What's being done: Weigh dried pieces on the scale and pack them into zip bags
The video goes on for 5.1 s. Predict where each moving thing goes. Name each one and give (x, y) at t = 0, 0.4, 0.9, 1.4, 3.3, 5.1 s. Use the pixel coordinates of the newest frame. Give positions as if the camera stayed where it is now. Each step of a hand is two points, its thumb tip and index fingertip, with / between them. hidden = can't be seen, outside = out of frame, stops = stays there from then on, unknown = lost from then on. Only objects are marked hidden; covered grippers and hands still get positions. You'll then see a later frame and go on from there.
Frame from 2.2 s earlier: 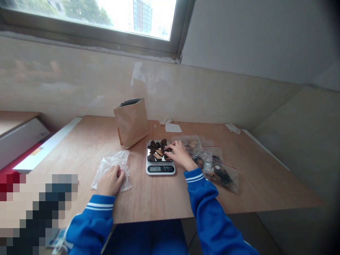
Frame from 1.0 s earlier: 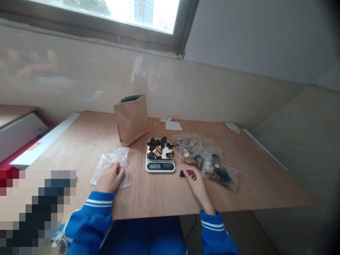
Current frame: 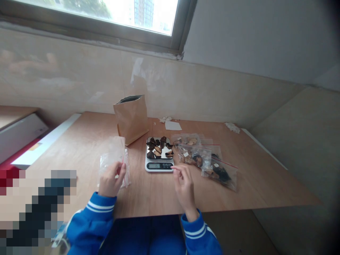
clear zip bag with red seal: (113, 157) (145, 157) (138, 145) (139, 149) (139, 150) hidden
batch of dark and tan dried pieces: (159, 148) (159, 148) (159, 148) (159, 148) (152, 143) (144, 134)
left hand: (125, 166)/(123, 172) (129, 160)/(129, 170) (132, 142)/(128, 150) (134, 148)/(132, 157) (131, 150)/(131, 160) unknown
right hand: (175, 171)/(171, 168) (163, 161)/(162, 169) (164, 152)/(165, 142) (165, 146)/(164, 149) (159, 138)/(157, 139) (141, 128)/(140, 135)

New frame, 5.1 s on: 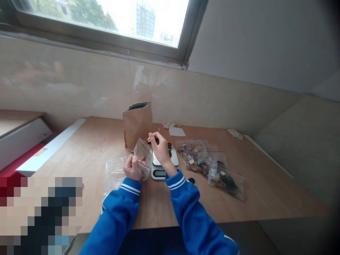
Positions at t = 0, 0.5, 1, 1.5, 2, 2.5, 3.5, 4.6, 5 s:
clear zip bag with red seal: hidden (142, 158) (142, 159) (142, 160) (142, 159) (161, 174) (163, 177) stops
batch of dark and tan dried pieces: (154, 142) (142, 161) (143, 160) (143, 160) (140, 158) (161, 175) (162, 180) stops
right hand: (150, 135)/(148, 142) (162, 149)/(166, 142) (173, 143)/(170, 143) (145, 152)/(143, 155) (151, 146)/(147, 142) (172, 163)/(160, 164) (184, 169)/(176, 170) (180, 170)/(177, 171) (180, 170)/(177, 170)

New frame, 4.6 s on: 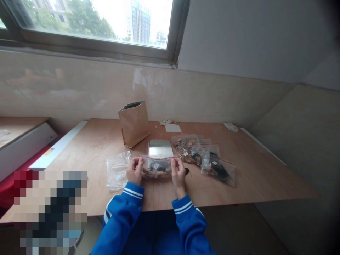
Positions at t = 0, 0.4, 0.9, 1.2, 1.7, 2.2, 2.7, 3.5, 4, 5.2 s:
clear zip bag with red seal: (157, 168) (157, 168) (157, 168) (158, 169) (158, 168) (158, 169) (157, 169) (158, 171) (157, 170) (196, 157)
batch of dark and tan dried pieces: (157, 170) (157, 170) (157, 170) (158, 170) (158, 171) (158, 171) (157, 171) (158, 173) (157, 173) (197, 162)
left hand: (142, 158)/(142, 160) (145, 159)/(143, 158) (144, 159)/(143, 159) (147, 160)/(146, 161) (147, 160)/(145, 161) (151, 162)/(150, 161) (150, 162)/(148, 162) (155, 165)/(154, 165) (154, 163)/(154, 164) (132, 145)/(128, 137)
right hand: (173, 160)/(171, 162) (173, 160)/(171, 161) (172, 160)/(171, 160) (173, 160)/(171, 160) (170, 160)/(169, 160) (166, 161)/(166, 161) (166, 162)/(166, 161) (160, 165)/(161, 167) (162, 161)/(159, 166) (183, 172)/(179, 165)

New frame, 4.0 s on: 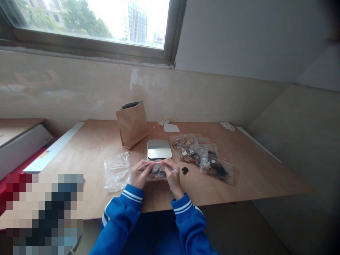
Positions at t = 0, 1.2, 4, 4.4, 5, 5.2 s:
brown paper pouch with red label: (132, 125) (133, 126) (147, 147) (145, 142) (142, 138) (142, 135)
clear zip bag with red seal: (157, 171) (192, 154) stops
batch of dark and tan dried pieces: (157, 173) (194, 161) stops
handful of brown dried slices: hidden hidden hidden hidden (151, 135) (155, 127)
left hand: (153, 164)/(153, 164) (131, 146)/(126, 137) (128, 147)/(129, 138) (127, 147)/(129, 139) stops
right hand: (161, 161)/(158, 166) (182, 171)/(178, 165) unknown

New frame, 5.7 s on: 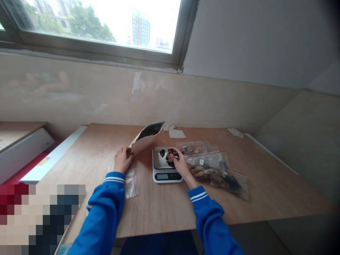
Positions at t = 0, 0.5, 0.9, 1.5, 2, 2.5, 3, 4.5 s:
handful of brown dried slices: (171, 156) (169, 154) (168, 155) (168, 156) (167, 156) (163, 157) (165, 160) (165, 160)
right hand: (170, 153)/(168, 150) (172, 144)/(171, 144) (172, 147)/(168, 147) (174, 160)/(169, 156) (172, 160)/(170, 156) (161, 161)/(161, 157) (172, 153)/(168, 152) (169, 152)/(171, 149)

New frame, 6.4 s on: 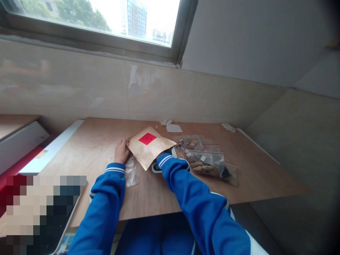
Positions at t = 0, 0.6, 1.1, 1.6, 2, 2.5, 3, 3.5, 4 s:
brown paper pouch with red label: (149, 146) (150, 147) (148, 143) (147, 143) (145, 138) stops
few brown dried slices: hidden hidden hidden (179, 144) (179, 145) (174, 147) (169, 145) stops

